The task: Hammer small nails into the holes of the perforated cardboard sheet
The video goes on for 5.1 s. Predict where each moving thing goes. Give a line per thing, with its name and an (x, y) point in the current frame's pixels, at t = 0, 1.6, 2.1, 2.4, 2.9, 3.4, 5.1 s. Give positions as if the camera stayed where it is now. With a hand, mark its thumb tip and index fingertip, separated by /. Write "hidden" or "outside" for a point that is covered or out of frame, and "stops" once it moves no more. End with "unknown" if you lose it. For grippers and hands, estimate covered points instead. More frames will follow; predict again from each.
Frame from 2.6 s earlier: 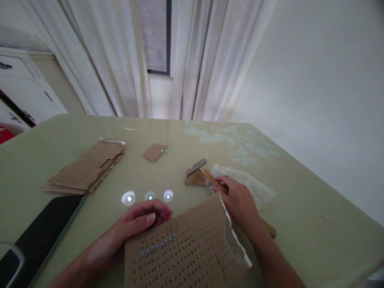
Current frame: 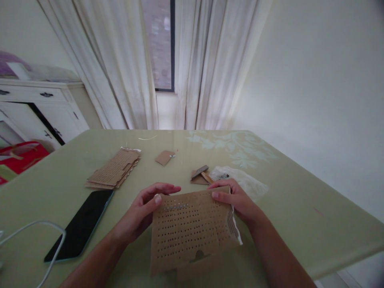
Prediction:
perforated cardboard sheet: (192, 228) (168, 226) (172, 228) (175, 231) (185, 221) (188, 211) (181, 207)
right hand: (211, 192)/(209, 188) (157, 192)/(165, 194) (159, 194)/(162, 194) (156, 204)/(162, 201) (166, 187)/(173, 189) (174, 174)/(180, 179) (177, 177)/(185, 177)

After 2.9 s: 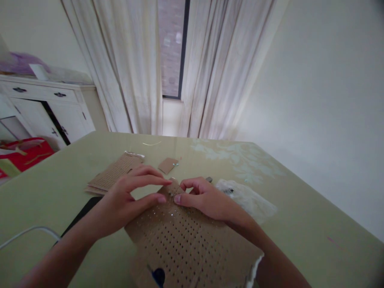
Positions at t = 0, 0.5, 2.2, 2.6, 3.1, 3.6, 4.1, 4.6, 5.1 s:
perforated cardboard sheet: (189, 244) (192, 231) (188, 228) (184, 230) (191, 233) (189, 239) (190, 244) (201, 250) (205, 225)
left hand: (162, 194)/(169, 185) (158, 173)/(159, 176) (180, 198)/(177, 202) (180, 200)/(167, 208) (166, 179)/(173, 174) (178, 193)/(183, 200) (179, 211)/(188, 215) (175, 224)/(187, 221) (164, 192)/(167, 192)
right hand: (170, 202)/(177, 204) (179, 187)/(185, 193) (184, 194)/(191, 193) (180, 202)/(192, 197) (177, 200)/(190, 195) (177, 209)/(190, 200) (185, 218)/(195, 212) (187, 224)/(193, 221) (195, 185)/(200, 188)

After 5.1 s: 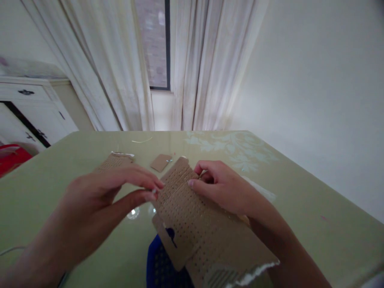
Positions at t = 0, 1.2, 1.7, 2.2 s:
perforated cardboard sheet: (204, 228) (179, 243) (179, 245) (186, 238)
right hand: (189, 184)/(196, 186) (184, 207)/(184, 195) (185, 222)/(191, 204) (178, 213)/(189, 196)

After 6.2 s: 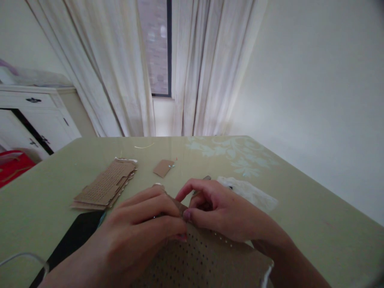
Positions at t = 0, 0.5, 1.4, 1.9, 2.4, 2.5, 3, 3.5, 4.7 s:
perforated cardboard sheet: (201, 256) (205, 201) (203, 233) (203, 237) (205, 236) (206, 236) (206, 245) (206, 253) (202, 262)
left hand: (173, 230)/(188, 245) (140, 174)/(138, 173) (137, 194)/(136, 190) (141, 198)/(139, 193) (148, 202)/(148, 197) (151, 206)/(150, 197) (150, 209)/(152, 201) (152, 207)/(152, 200) (161, 228)/(160, 236)
right hand: (181, 218)/(175, 208) (215, 172)/(213, 171) (210, 199)/(208, 199) (209, 201)/(206, 201) (211, 201)/(207, 199) (211, 201)/(207, 198) (210, 207)/(207, 205) (211, 211)/(206, 208) (241, 192)/(209, 212)

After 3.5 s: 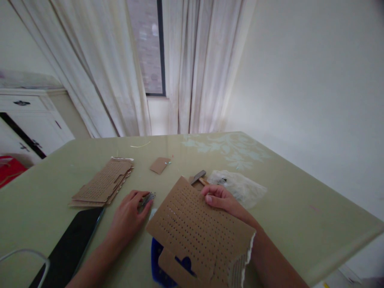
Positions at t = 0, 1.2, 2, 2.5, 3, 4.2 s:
perforated cardboard sheet: (201, 236) (196, 242) (179, 236) (179, 248) (175, 248) (170, 254)
left hand: (150, 200)/(150, 195) (158, 215)/(158, 224) (147, 217)/(153, 213) (149, 238)/(151, 220) (138, 244)/(159, 221) (144, 197)/(143, 201)
right hand: (204, 198)/(200, 198) (230, 179)/(203, 200) (214, 203)/(204, 197) (216, 212)/(200, 208) (211, 215)/(206, 212) (194, 203)/(197, 206)

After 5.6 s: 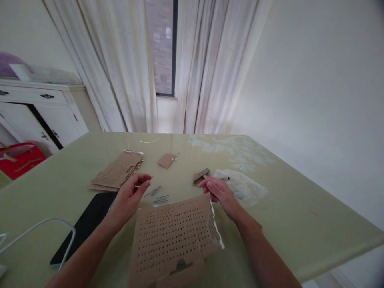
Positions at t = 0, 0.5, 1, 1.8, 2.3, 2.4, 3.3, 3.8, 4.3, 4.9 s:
wooden-handled hammer: (206, 178) (206, 178) (206, 178) (206, 178) (206, 178) (206, 178) (206, 178) (226, 198) hidden hidden
small nail: (149, 179) (178, 201) (177, 203) (178, 203) (179, 204) (178, 203) (179, 204) stops
left hand: (150, 181)/(150, 179) (179, 201)/(177, 205) (178, 203)/(176, 206) (175, 203)/(177, 206) (175, 203)/(178, 205) (174, 202)/(177, 205) (175, 203)/(178, 207) (177, 201)/(180, 205) (177, 202)/(180, 206) (177, 203)/(181, 209)
right hand: (207, 180)/(199, 187) (193, 225)/(187, 209) (193, 226)/(186, 209) (193, 227)/(188, 206) (193, 228)/(188, 200) (193, 228)/(189, 197) (210, 177)/(201, 179) (212, 183)/(211, 183) (216, 185)/(219, 199) (202, 197)/(199, 202)

